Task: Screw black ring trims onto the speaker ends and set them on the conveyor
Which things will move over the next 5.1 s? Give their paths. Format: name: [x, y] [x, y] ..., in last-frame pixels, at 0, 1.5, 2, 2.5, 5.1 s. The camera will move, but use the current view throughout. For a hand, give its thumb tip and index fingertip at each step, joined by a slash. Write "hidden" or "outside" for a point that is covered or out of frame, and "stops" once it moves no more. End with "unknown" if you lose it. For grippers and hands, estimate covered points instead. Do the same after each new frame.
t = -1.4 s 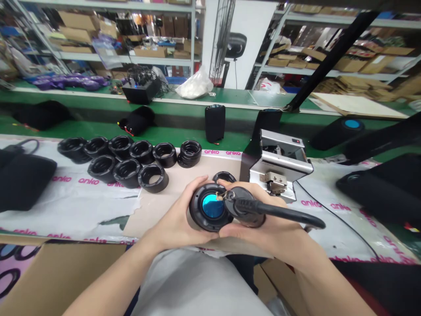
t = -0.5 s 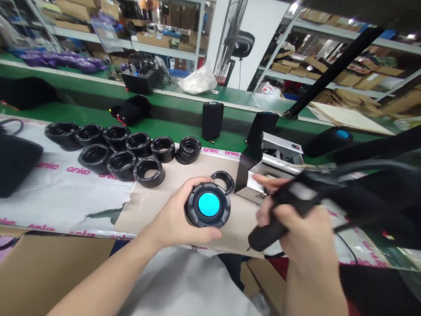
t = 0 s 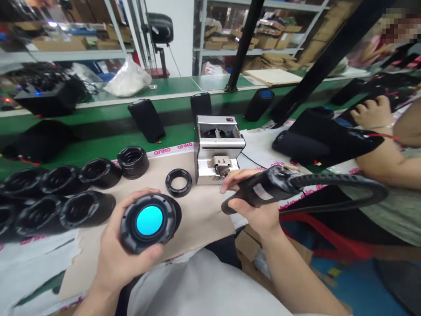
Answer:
black electric screwdriver: [257, 190] [298, 89] [293, 94] [288, 98] [287, 100]
black cylindrical speaker with blue end: [151, 223] [180, 209] [182, 206] [178, 207] [179, 204]
black ring trim: [149, 222] [181, 209] [181, 206] [180, 206] [179, 204]
left hand: [169, 237]/[149, 194] [199, 229]/[177, 185] [199, 226]/[177, 185] [197, 226]/[176, 183] [191, 241]/[174, 178]

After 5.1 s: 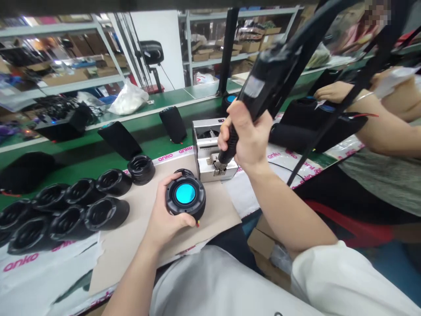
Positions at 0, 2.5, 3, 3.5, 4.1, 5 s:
black electric screwdriver: [253, 98] hidden [292, 185] [176, 181] [226, 172] [222, 179]
black cylindrical speaker with blue end: [186, 197] [31, 131] [53, 155] stops
black cylindrical speaker with blue end: [121, 140] [121, 140] hidden hidden [172, 205] [190, 224]
black ring trim: [184, 175] [184, 175] [184, 175] [180, 180] [187, 177] [194, 173]
left hand: [198, 221]/[179, 176] [40, 117]/[25, 121] unknown

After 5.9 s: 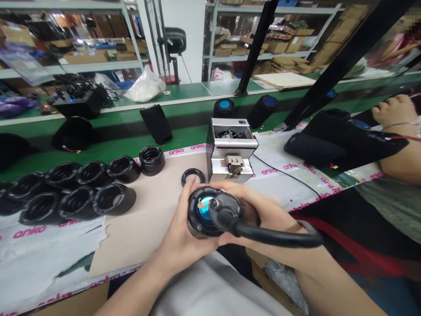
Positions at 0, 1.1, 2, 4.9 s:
black electric screwdriver: [230, 213] [238, 200] [340, 140] hidden
black cylindrical speaker with blue end: [205, 212] [209, 210] [203, 207] [199, 202]
black ring trim: [207, 209] [210, 208] [206, 204] [203, 200]
left hand: [225, 241]/[192, 176] [225, 238]/[201, 177] [224, 222]/[206, 181] [221, 216]/[203, 178]
right hand: [218, 243]/[214, 197] [217, 236]/[210, 187] [349, 105]/[334, 119] unknown

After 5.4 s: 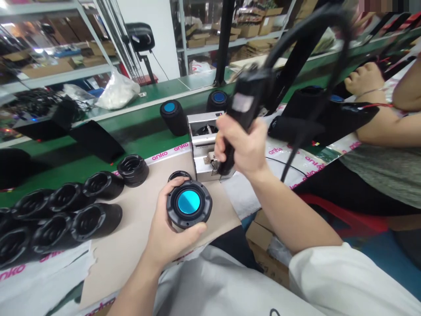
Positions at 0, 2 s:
black cylindrical speaker with blue end: [188, 205] [193, 197]

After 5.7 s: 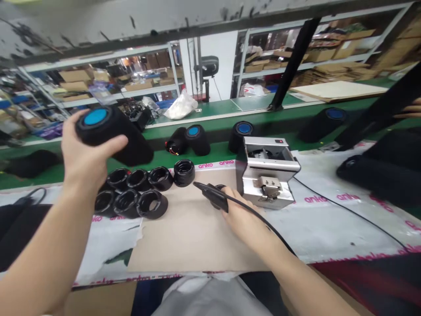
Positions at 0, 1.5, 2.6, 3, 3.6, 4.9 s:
black electric screwdriver: [214, 196] [291, 222] [269, 224] [270, 228] [320, 203] hidden
black cylindrical speaker with blue end: [115, 136] [226, 248] [251, 241] [245, 234] [251, 227] [296, 224]
black ring trim: hidden [249, 201] [233, 229] [232, 227] [232, 224] [228, 220]
left hand: [128, 134]/[85, 108] [230, 277]/[221, 206] [244, 258]/[210, 198] [241, 255]/[212, 198] [251, 254]/[231, 199] [241, 240]/[229, 197]
right hand: [227, 207]/[220, 197] [248, 220]/[265, 209] [241, 250]/[242, 208] [245, 253]/[242, 207] [274, 209]/[285, 191] unknown

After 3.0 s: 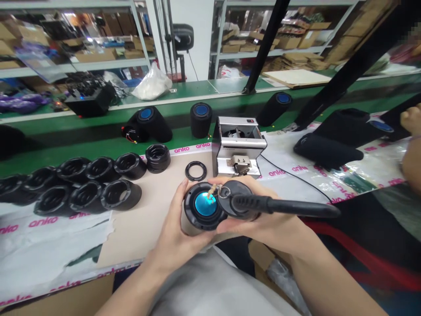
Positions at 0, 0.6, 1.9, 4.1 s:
black electric screwdriver: [238, 200] [280, 171] hidden [367, 84]
left hand: [215, 229]/[186, 180] [222, 226]/[204, 178] [214, 215]/[202, 177] [217, 212]/[200, 175]
right hand: [215, 226]/[213, 184] [242, 182]/[252, 165] unknown

